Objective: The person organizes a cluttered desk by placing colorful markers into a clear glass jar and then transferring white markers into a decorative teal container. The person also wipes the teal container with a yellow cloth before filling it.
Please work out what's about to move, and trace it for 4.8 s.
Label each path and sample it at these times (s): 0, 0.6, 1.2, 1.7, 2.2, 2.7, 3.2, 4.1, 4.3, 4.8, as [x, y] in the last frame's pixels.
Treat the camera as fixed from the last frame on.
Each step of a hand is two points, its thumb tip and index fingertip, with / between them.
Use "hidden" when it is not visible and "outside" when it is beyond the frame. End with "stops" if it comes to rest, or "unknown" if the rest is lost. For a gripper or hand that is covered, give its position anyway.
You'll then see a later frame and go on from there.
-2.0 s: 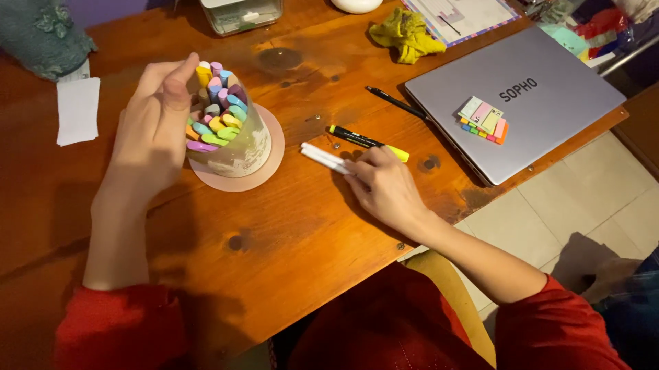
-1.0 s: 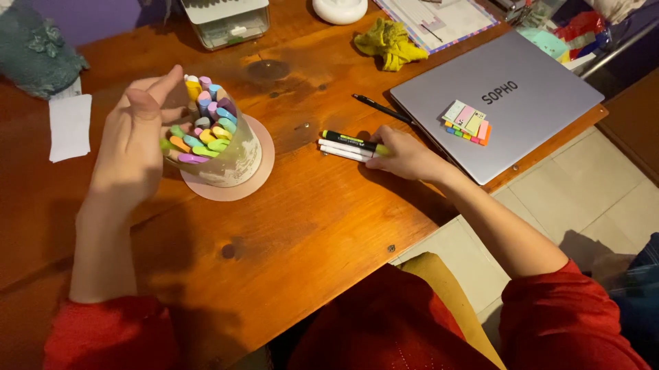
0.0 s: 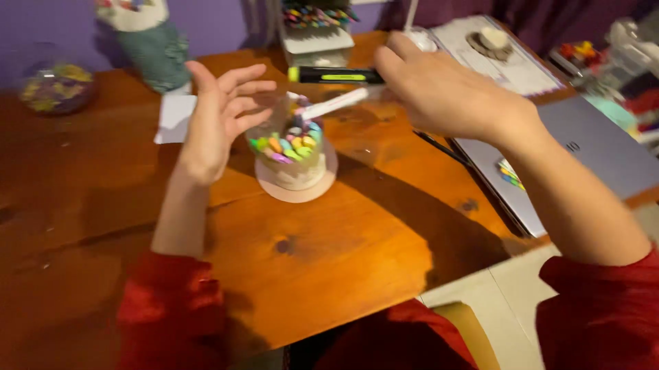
clear glass jar of pastel highlighters: [292, 152] [292, 152] [292, 152] [292, 152] [292, 152] [292, 152] [294, 147] [289, 134] [252, 77] [232, 32]
round pink coaster: [297, 177] [297, 177] [297, 177] [297, 177] [297, 177] [297, 177] [305, 184] [287, 179] [250, 130] [227, 73]
pair of thin white pens: [335, 104] [288, 110] [288, 106] [288, 104] [288, 104] [288, 104] [288, 104] [288, 104] [288, 104] hidden
black and yellow highlighter: [336, 75] [257, 116] [262, 121] [266, 114] [266, 114] [266, 114] [266, 114] [266, 114] [266, 114] hidden
white paper slips: [176, 118] [176, 118] [176, 118] [176, 118] [176, 118] [176, 118] [176, 118] [176, 118] [176, 118] [175, 105]
left hand: [188, 68]/[265, 67] [222, 115]/[248, 109] [243, 139]/[249, 130] [262, 110]/[279, 89] [268, 103]/[284, 77] [249, 153]/[263, 87] [285, 184]/[282, 128] [275, 171]/[261, 127] [220, 108]/[208, 89] [189, 116]/[190, 95]
right hand: [420, 92]/[404, 83] [320, 105]/[259, 88] [287, 112]/[256, 107] [317, 120]/[295, 101] [324, 131]/[301, 104] [333, 138]/[323, 102] [330, 149]/[319, 120] [275, 167]/[304, 110] [225, 110]/[269, 51] [210, 50]/[251, 11]

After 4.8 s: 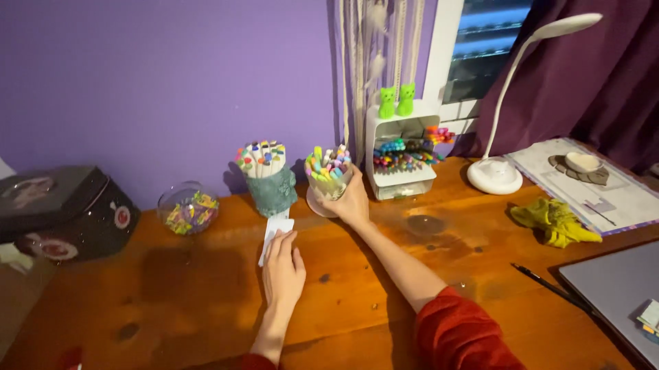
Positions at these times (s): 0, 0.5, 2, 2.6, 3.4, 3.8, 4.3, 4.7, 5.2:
round pink coaster: [320, 205] [320, 201] [337, 194] stops
white paper slips: [276, 232] [275, 234] [276, 231] [284, 218] [296, 194] [298, 203] stops
teal decorative container: [272, 189] [272, 189] [269, 189] [386, 231] [463, 320] [445, 314] [434, 306] [443, 311] [442, 314]
bundle of white markers: [261, 159] [261, 159] [259, 159] [408, 178] [515, 284] [462, 277] [438, 266] [448, 269] [452, 274]
left hand: [293, 251]/[295, 233] [295, 252]/[296, 236] [280, 261]/[281, 246] [289, 239]/[281, 224] [304, 200]/[293, 193] [321, 231]/[316, 211] [463, 336]/[413, 272] [485, 331]/[461, 277] [462, 300]/[492, 295]
right hand: [317, 198]/[350, 164] [314, 195]/[350, 158] [243, 205]/[279, 169] [379, 266]/[413, 182] [476, 352]/[489, 298] [454, 349]/[469, 292] [452, 354]/[474, 280] [463, 354]/[482, 274] [469, 346]/[475, 278]

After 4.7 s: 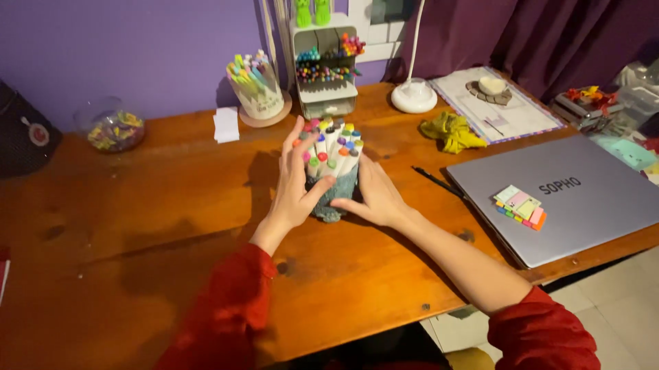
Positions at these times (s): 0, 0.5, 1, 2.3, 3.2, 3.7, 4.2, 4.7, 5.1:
teal decorative container: [333, 190] [332, 191] [332, 192] [277, 180] [384, 153] [360, 162] [351, 167] stops
bundle of white markers: [332, 150] [335, 153] [329, 150] [253, 201] [279, 193] [211, 185] [198, 209] [186, 208] [186, 208]
left hand: [336, 178]/[318, 135] [308, 144]/[333, 141] [347, 193]/[293, 99] [263, 223]/[242, 149] [253, 222]/[252, 184] [200, 217]/[180, 194] [184, 242]/[172, 178] [191, 259]/[180, 192] [201, 267]/[187, 212]
right hand: [328, 205]/[350, 145] [338, 204]/[348, 153] [324, 222]/[355, 149] [308, 199]/[276, 146] [385, 194]/[407, 127] [364, 190]/[381, 139] [361, 192]/[372, 139] [452, 148]/[477, 133] [464, 120]/[454, 118]

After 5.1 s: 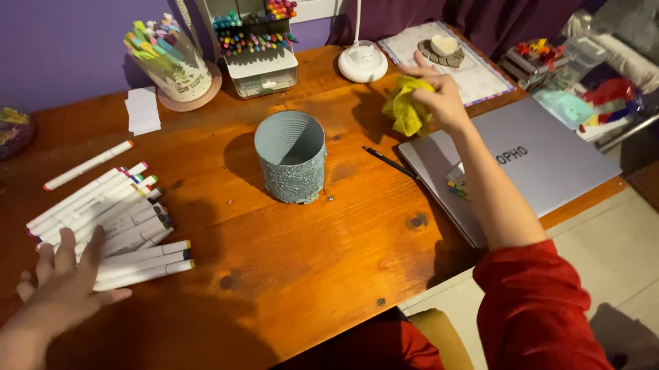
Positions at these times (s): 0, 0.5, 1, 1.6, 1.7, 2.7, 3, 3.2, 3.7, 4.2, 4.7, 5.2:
teal decorative container: [291, 157] [291, 157] [289, 162] [283, 160] [268, 143] [282, 144] [275, 118] [267, 128] [276, 133] [287, 153] [288, 164] [261, 115]
yellow cloth: [409, 105] [396, 117] [348, 136] [324, 153] [315, 182] [352, 124] [294, 178] [339, 143] [325, 146] [342, 148] [336, 154] [309, 167]
left hand: [131, 292]/[100, 231] [266, 205]/[223, 132] [268, 157]/[265, 149] [253, 152]/[251, 149] [231, 141]/[228, 138] [266, 159]/[267, 154] [257, 148]/[259, 137] [253, 152]/[262, 144] [263, 156]/[275, 151] [253, 163]/[257, 164] [252, 167]/[252, 173] [225, 131]/[233, 119]
right hand: [413, 96]/[402, 93] [387, 102]/[406, 79] [345, 140]/[363, 108] [325, 152]/[327, 123] [315, 202]/[301, 165] [353, 125]/[359, 102] [314, 173]/[281, 174] [360, 129]/[346, 119] [318, 146]/[310, 135] [348, 142]/[333, 121] [336, 144]/[323, 126] [309, 183]/[295, 173]

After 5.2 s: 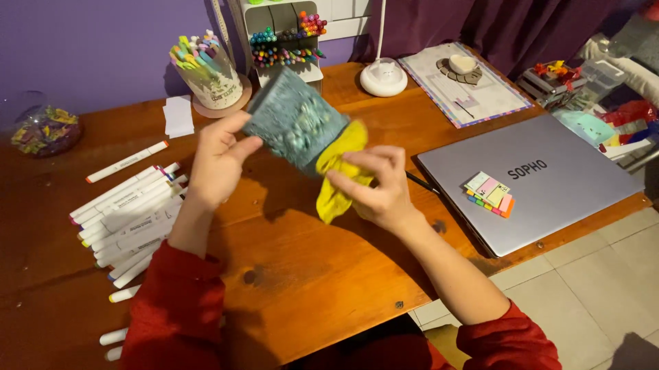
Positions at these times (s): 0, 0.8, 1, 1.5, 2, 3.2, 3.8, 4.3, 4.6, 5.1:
teal decorative container: [297, 123] [280, 137] [271, 118] [290, 165] [292, 165] [283, 168] stops
yellow cloth: [341, 170] [371, 166] [373, 165] [416, 86] [437, 107] stops
left hand: [265, 135]/[273, 124] [241, 144]/[236, 123] [238, 136]/[233, 121] [259, 179]/[283, 174] [265, 177]/[296, 166] [262, 182]/[279, 147] [120, 232]/[129, 202] [114, 299]/[115, 261] [124, 303]/[132, 263] [76, 330]/[108, 266]
right hand: [341, 184]/[328, 175] [366, 152]/[370, 130] [378, 144]/[387, 124] [451, 56]/[463, 51] [340, 166]/[342, 140] [397, 105]/[405, 95] [392, 107]/[400, 94] [392, 111]/[396, 92] [387, 107]/[405, 85] [371, 105]/[381, 112]

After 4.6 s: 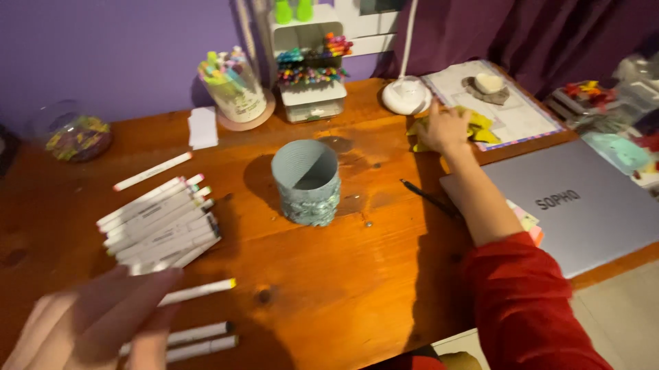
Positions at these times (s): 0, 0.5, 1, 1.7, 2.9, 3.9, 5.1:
three white markers: [191, 326] [191, 326] [199, 321] [240, 259] [332, 228] [315, 124] [310, 143]
left hand: [155, 310]/[167, 273] [100, 324]/[135, 264] [192, 365]/[169, 295] [250, 273]/[255, 272] [341, 244]/[337, 249] [224, 191]/[249, 230] [265, 200]/[279, 232]
right hand: [415, 121]/[436, 100] [406, 123]/[414, 130] [314, 273]/[292, 278] [262, 276]/[250, 235] [353, 214]/[340, 211] [284, 124]/[281, 101] [282, 148]/[275, 129]

